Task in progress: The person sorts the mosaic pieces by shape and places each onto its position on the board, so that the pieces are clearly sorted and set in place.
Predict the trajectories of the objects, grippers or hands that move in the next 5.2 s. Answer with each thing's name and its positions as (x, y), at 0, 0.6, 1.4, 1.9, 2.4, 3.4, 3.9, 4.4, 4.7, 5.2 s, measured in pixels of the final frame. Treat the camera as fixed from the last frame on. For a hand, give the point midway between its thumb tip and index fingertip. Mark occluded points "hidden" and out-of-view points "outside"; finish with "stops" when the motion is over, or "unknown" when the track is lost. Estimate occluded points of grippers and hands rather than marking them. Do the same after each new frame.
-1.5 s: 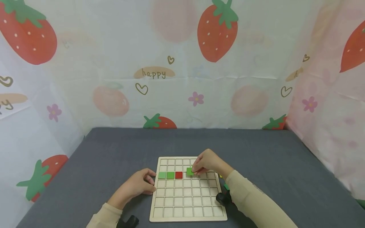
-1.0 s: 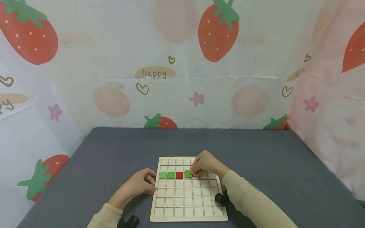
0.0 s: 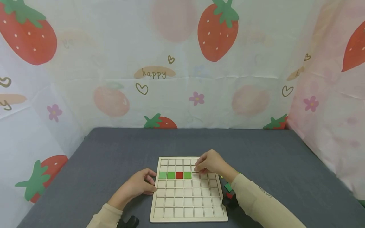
light green square tile: (233, 173) (233, 173) (233, 173) (233, 174) (232, 175) (230, 171) (217, 172) (206, 172) (202, 172) (198, 174)
right hand: (193, 165) (210, 161) (226, 164) (228, 169) (228, 170) (225, 165) (213, 166) (203, 165) (200, 166) (195, 168)

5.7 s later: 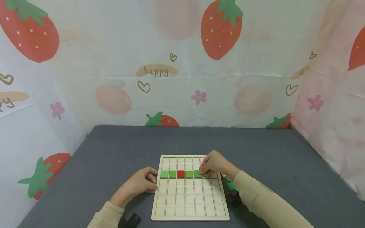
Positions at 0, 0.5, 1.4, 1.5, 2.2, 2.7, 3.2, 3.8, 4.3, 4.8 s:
yellow square tile: (224, 175) (224, 175) (224, 175) (224, 175) (224, 175) (225, 173) (226, 173) (226, 172) (220, 171) (214, 171)
right hand: (196, 168) (196, 168) (212, 161) (214, 161) (221, 166) (222, 169) (222, 170) (222, 166) (216, 164) (210, 164)

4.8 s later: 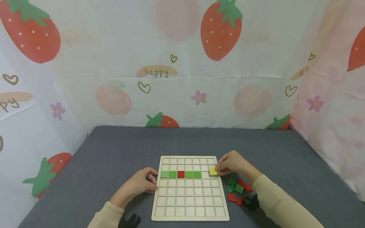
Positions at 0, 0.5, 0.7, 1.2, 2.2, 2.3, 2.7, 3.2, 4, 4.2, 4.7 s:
yellow square tile: (213, 171) (208, 172) (207, 172) stops
right hand: (210, 164) (205, 165) (204, 166) (203, 167) (224, 171) (226, 172) (231, 175) (231, 180) (233, 182) (233, 185) (235, 188)

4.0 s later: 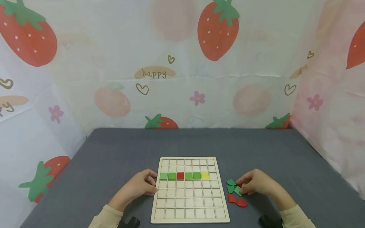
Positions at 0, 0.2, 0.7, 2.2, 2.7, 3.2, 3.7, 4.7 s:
green square tile: (239, 191) (238, 193) (240, 195) (216, 175) (214, 174) stops
right hand: (233, 183) (233, 186) (236, 189) (214, 169) (211, 168) (210, 169) (211, 169) (224, 171)

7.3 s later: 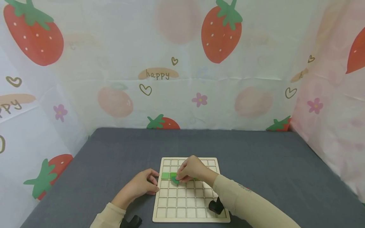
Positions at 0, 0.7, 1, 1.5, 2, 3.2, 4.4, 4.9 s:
green quarter-circle tile: (175, 181) (165, 183) stops
green quarter-circle tile: (232, 189) (232, 189) (232, 189) (232, 189) (232, 189) (231, 190) (216, 184) (193, 183)
right hand: (175, 173) (166, 176) (166, 177) (172, 170) (203, 168) (226, 183) (211, 177) (192, 176)

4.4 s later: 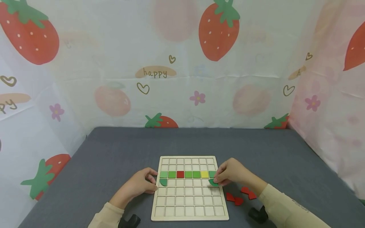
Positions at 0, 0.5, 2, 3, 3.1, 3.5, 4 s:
green quarter-circle tile: (214, 182) (192, 181) (172, 182) stops
right hand: (210, 175) (191, 175) (172, 176) (198, 171) (205, 171) (221, 174) (235, 177)

